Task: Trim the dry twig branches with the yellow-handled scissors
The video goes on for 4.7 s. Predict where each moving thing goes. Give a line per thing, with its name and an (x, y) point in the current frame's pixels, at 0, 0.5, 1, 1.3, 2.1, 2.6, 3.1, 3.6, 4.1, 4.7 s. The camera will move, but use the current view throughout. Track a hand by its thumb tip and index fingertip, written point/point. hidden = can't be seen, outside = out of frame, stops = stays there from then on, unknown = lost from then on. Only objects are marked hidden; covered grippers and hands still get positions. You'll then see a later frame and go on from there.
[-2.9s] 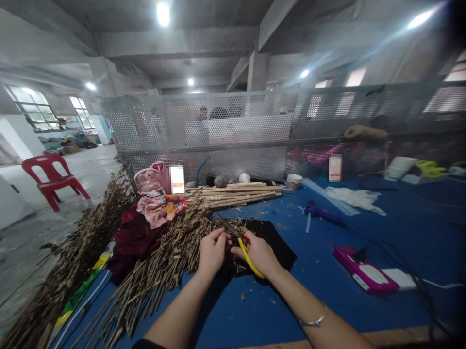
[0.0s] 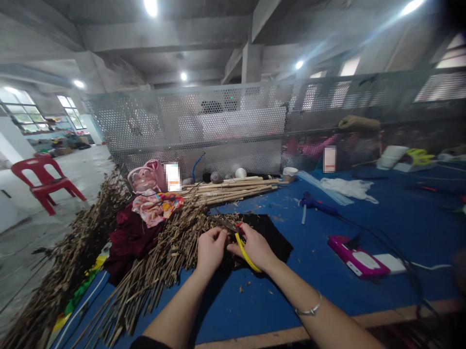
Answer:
yellow-handled scissors: (238, 238) (237, 238) (237, 239) (237, 239) (236, 240) (237, 239) (238, 240) (239, 238) (245, 232) (243, 233)
left hand: (225, 230)/(229, 237) (226, 230)/(230, 234) (225, 230)/(229, 238) (225, 229)/(229, 235) (224, 230)/(228, 237) (223, 228)/(227, 234) (220, 230)/(226, 234) (217, 226)/(219, 232) (204, 233)/(198, 229) (196, 219)/(193, 214)
right hand: (231, 248)/(236, 231) (231, 247)/(239, 236) (228, 248)/(238, 235) (228, 247)/(239, 238) (228, 249)/(235, 235) (228, 248)/(238, 237) (229, 251)/(238, 239) (231, 246)/(240, 238) (237, 236)/(245, 235) (236, 237)/(243, 234)

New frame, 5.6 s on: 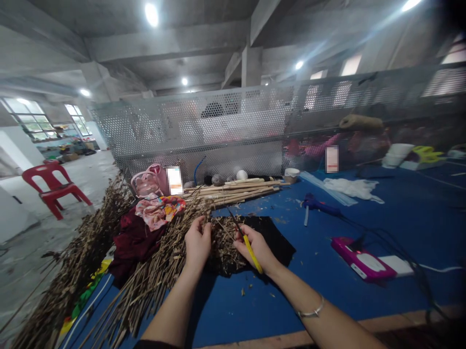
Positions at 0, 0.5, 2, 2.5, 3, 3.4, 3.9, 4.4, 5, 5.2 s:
yellow-handled scissors: (246, 239) (250, 231) (260, 225) (257, 226) (244, 238) stops
dry twig branch: (206, 221) (216, 226) (240, 237) (240, 240) (233, 235) stops
left hand: (208, 224)/(205, 218) (217, 226)/(216, 223) (241, 243)/(239, 238) (242, 244)/(239, 241) (232, 234)/(229, 227) (232, 233)/(231, 229) stops
right hand: (235, 243)/(237, 240) (237, 240)/(241, 235) (244, 233)/(248, 227) (243, 231)/(247, 230) (235, 245)/(239, 230) (234, 246)/(239, 230) (236, 246)/(240, 231) (235, 245)/(242, 238) (233, 247)/(238, 232) (233, 248)/(238, 232)

